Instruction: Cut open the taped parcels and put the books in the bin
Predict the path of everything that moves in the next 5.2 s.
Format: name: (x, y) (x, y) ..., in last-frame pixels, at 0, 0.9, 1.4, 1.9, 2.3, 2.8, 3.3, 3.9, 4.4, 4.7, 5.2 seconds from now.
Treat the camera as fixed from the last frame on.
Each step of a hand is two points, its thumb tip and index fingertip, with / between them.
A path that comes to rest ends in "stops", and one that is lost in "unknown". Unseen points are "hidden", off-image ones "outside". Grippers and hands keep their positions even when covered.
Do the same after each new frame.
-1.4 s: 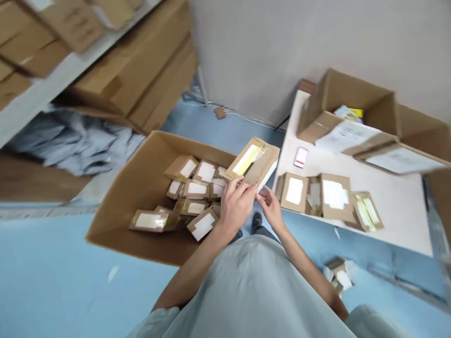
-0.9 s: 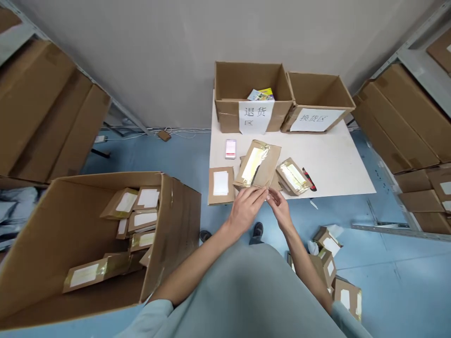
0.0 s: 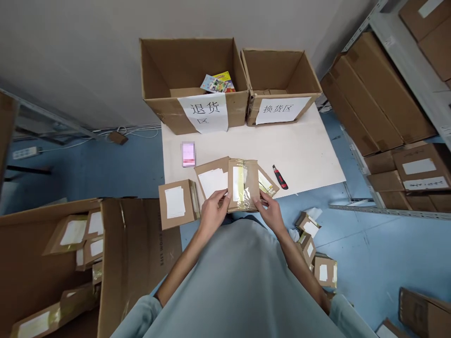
small taped cardboard parcel: (244, 184) (270, 143) (287, 132) stops
small worn parcel with yellow tape: (266, 183) (266, 183) (258, 179) (253, 155) (256, 152) (271, 139) stops
large taped cardboard parcel: (213, 180) (213, 180) (213, 180) (213, 180) (213, 180) (216, 183) (221, 161) (236, 159) (244, 135) stops
left hand: (230, 194)/(231, 190) (271, 157)/(271, 149) (259, 190)/(251, 185) (249, 164)/(242, 155) (250, 166)/(248, 157) (204, 196)/(205, 195) (214, 169)/(215, 167) (228, 170)/(222, 165) (237, 143)/(233, 139) (230, 161)/(227, 158) (190, 209)/(163, 209)
right hand: (254, 197)/(253, 187) (283, 147)/(281, 144) (268, 182)/(262, 175) (261, 166)/(256, 158) (258, 170)/(254, 166) (230, 182)/(233, 185) (225, 168)/(225, 168) (251, 178)/(247, 165) (257, 154)/(255, 141) (257, 157)/(257, 144) (227, 180)/(224, 175)

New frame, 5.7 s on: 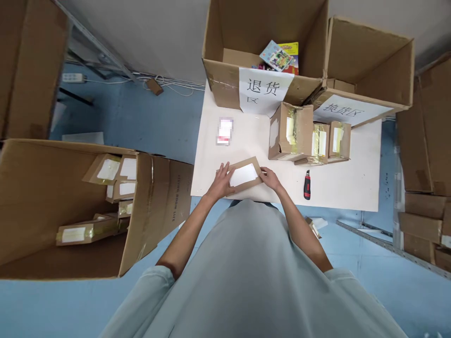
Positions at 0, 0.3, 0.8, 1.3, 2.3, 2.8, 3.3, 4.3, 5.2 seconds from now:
oblong taped parcel with white labels: (244, 176) (263, 178) (267, 180) (271, 186) (275, 187) (272, 185) (277, 189) (291, 192) (267, 189)
left hand: (238, 192)/(237, 168) (254, 188)/(249, 163) (252, 194)/(242, 175) (256, 196)/(250, 181) (258, 191)/(254, 187) (259, 202)/(253, 190) (258, 194)/(254, 189) (290, 210)/(291, 198) (242, 191)/(238, 188)
right hand: (259, 173)/(256, 168) (276, 188)/(276, 183) (282, 195)/(283, 189) (292, 196)/(290, 188) (296, 195)/(292, 185) (290, 199)/(286, 193) (297, 191)/(294, 187) (309, 196)/(305, 193) (275, 206)/(268, 197)

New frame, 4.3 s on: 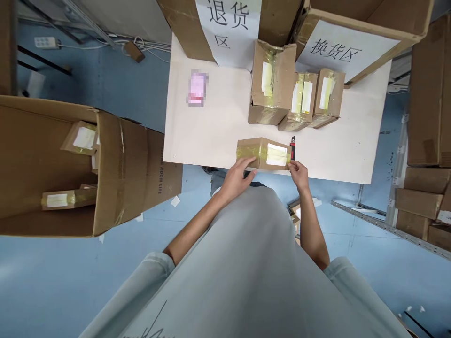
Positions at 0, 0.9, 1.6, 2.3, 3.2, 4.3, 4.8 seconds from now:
small taped cardboard parcel: (328, 96) (328, 96) (328, 96) (328, 96) (325, 94) (344, 95) (353, 96)
small worn parcel with yellow tape: (302, 100) (302, 100) (302, 100) (302, 100) (300, 92) (330, 98) (331, 95)
large taped cardboard parcel: (272, 83) (272, 83) (272, 83) (272, 83) (267, 83) (294, 93) (299, 85)
oblong taped parcel with white labels: (264, 155) (234, 149) (253, 159) (245, 144) stops
left hand: (255, 170)/(258, 157) (209, 154)/(208, 153) (231, 166)/(227, 163) (220, 134)/(216, 133) (263, 93)/(255, 92) (286, 103)/(278, 93) (223, 131)/(219, 123)
right hand: (288, 163)/(286, 162) (237, 165)/(231, 156) (277, 163)/(277, 165) (284, 139)/(282, 140) (321, 109)/(326, 111) unknown

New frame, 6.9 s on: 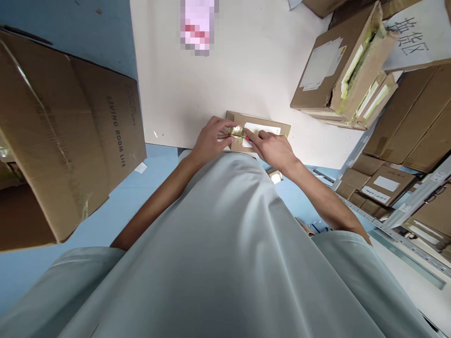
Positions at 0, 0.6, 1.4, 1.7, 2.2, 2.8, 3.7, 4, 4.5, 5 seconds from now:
oblong taped parcel with white labels: (258, 133) (260, 135) (262, 135) (260, 136) (261, 137) (267, 139) (271, 137) (270, 137) (266, 137) (276, 139)
red and black utility knife: (249, 139) (257, 142) (252, 138) (248, 139) (257, 141) (298, 148) (303, 145) (295, 145) (296, 138) (306, 139)
left hand: (236, 139)/(236, 127) (236, 140)/(235, 127) (237, 139)/(234, 127) (237, 139)/(235, 127) (237, 138)/(236, 126) (243, 139)/(239, 126) (271, 144)/(271, 122) (271, 143)/(269, 121) (251, 145)/(243, 111) (263, 151)/(265, 125)
right hand: (251, 143)/(245, 128) (261, 148)/(250, 127) (255, 141)/(245, 126) (253, 140)/(243, 125) (260, 143)/(253, 130) (300, 148)/(290, 141) (301, 147)/(291, 142) (291, 145)/(284, 142) (289, 136)/(278, 133) unknown

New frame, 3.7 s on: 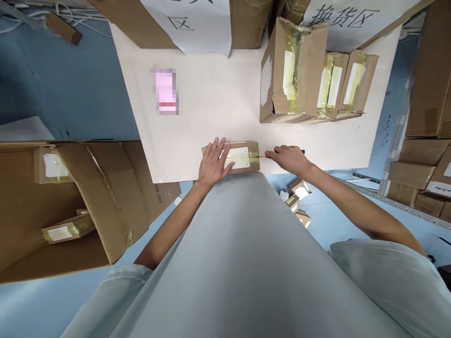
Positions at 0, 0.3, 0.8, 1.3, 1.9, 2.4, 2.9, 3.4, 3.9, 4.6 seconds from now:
oblong taped parcel with white labels: (233, 157) (232, 157) (227, 158) (220, 158) (235, 152) (236, 151) (236, 152) (238, 154) (239, 155) (237, 151)
red and black utility knife: (271, 155) (267, 157) (257, 150) (258, 149) (259, 146) (233, 168) (230, 170) (230, 178) (240, 184) (267, 158)
left hand: (236, 163)/(233, 143) (236, 162)/(232, 143) (213, 169)/(205, 143) (216, 173)/(213, 151) (216, 149)/(214, 144) (219, 148)/(216, 146) (222, 151)/(218, 148) (220, 152)/(218, 149) (220, 151)/(219, 149) (253, 151)/(255, 141)
right hand: (274, 157)/(267, 154) (266, 157)/(263, 155) (254, 150)/(249, 150) unknown

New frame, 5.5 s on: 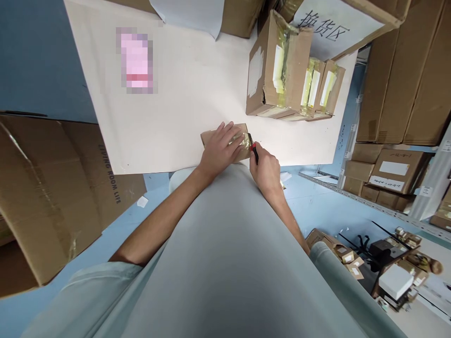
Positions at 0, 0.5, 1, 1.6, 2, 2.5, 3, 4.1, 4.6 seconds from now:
oblong taped parcel with white labels: (227, 144) (228, 144) (222, 147) (193, 152) (228, 145) (230, 145) (230, 145) (229, 146) (215, 147)
red and black utility knife: (254, 150) (254, 154) (264, 160) (241, 153) (264, 154) (220, 152) (217, 151) (268, 145) (253, 149)
left hand: (247, 146)/(247, 141) (246, 145)/(247, 139) (236, 150)/(239, 140) (181, 166)/(172, 149) (204, 153)/(202, 142) (209, 154)/(207, 143) (209, 154)/(207, 143) (206, 154)/(202, 143) (185, 155)/(179, 146)
right hand: (254, 153)/(251, 148) (255, 157)/(253, 153) (262, 162)/(260, 155) (231, 142)/(234, 148) (258, 144)/(259, 149) (219, 155)/(224, 152) (221, 151)/(223, 150) (263, 145)/(260, 144) (252, 145)/(249, 149)

